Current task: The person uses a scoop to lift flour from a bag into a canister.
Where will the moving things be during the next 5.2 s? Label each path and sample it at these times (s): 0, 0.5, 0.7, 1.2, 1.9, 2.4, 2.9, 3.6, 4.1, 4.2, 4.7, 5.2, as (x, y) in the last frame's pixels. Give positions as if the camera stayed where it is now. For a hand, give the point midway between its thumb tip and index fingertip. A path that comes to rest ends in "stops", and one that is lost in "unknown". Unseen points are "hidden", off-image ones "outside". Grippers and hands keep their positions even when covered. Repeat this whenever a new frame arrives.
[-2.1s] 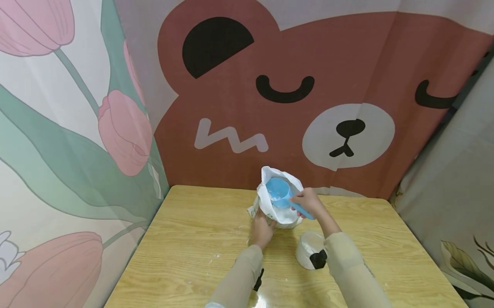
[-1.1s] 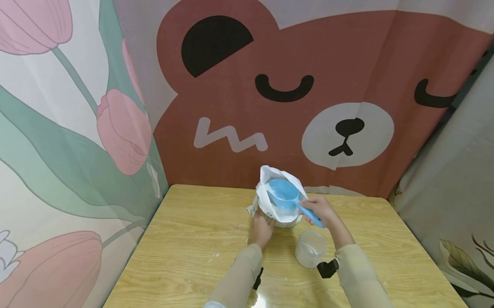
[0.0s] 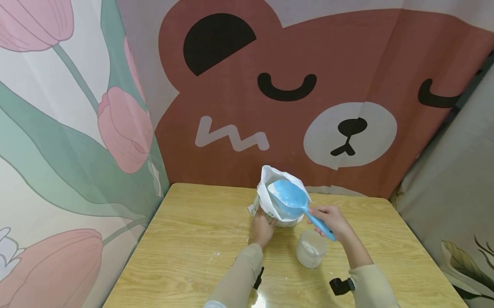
blue plastic scoop: (296, 201) (300, 201) (304, 204) (315, 213) (336, 221) (343, 226) (348, 230) (348, 239) (344, 244) (344, 244) (341, 243) (335, 239)
right hand: (310, 211) (317, 215) (321, 217) (333, 227) (352, 237) (362, 242) (369, 247) (366, 254) (363, 257) (361, 257) (358, 256) (350, 250)

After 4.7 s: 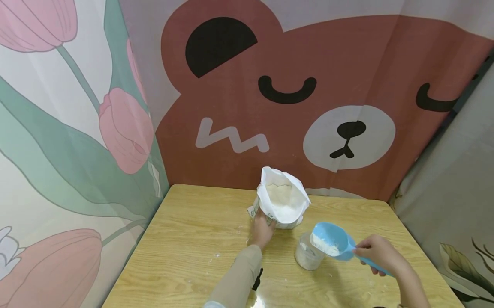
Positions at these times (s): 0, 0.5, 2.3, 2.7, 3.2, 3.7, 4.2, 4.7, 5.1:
blue plastic scoop: (340, 244) (335, 240) (331, 235) (331, 238) (335, 235) (340, 228) (341, 217) (330, 212) (315, 211)
right hand: (357, 257) (350, 252) (347, 250) (345, 251) (350, 250) (354, 245) (354, 234) (344, 229) (332, 228)

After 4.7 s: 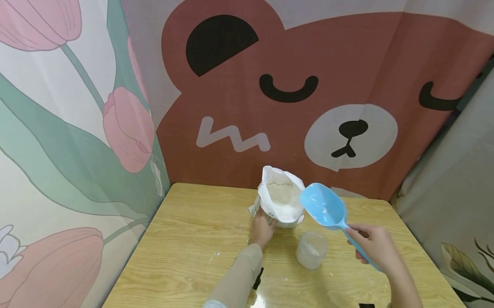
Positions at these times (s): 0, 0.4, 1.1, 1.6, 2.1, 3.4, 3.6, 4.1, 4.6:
blue plastic scoop: (331, 212) (317, 211) (300, 207) (296, 203) (293, 200) (290, 190) stops
right hand: (346, 229) (333, 228) (314, 224) (310, 220) (307, 217) (300, 202) (300, 202) (299, 201) (296, 202)

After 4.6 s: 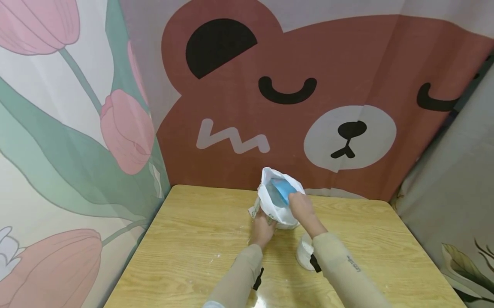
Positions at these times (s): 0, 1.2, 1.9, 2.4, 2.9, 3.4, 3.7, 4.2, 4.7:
right hand: (295, 204) (288, 206) (287, 204) (284, 205) (287, 204) (291, 202) (294, 201) (298, 201) (302, 205)

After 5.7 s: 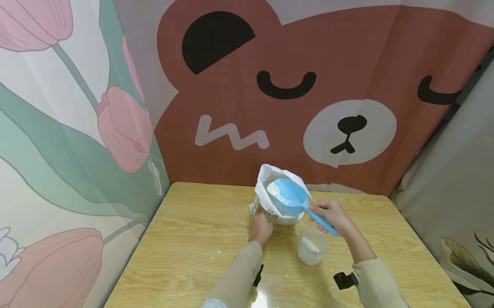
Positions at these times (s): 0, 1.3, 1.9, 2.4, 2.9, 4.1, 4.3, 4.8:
blue plastic scoop: (294, 199) (321, 214) (339, 228) (346, 238) (344, 244) (337, 235) (337, 235) (335, 231)
right hand: (311, 208) (339, 227) (360, 242) (367, 251) (364, 255) (353, 237) (350, 238) (347, 232)

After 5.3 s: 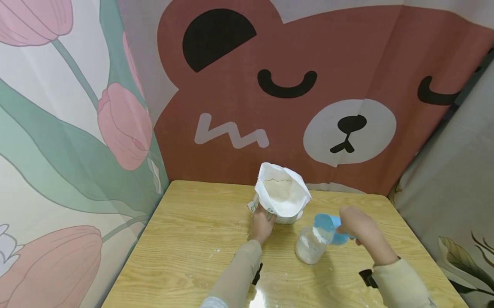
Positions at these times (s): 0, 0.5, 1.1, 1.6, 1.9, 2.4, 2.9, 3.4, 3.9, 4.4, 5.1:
right hand: (342, 232) (341, 231) (340, 233) (337, 237) (336, 238) (339, 239) (344, 243) (345, 242) (350, 243) stops

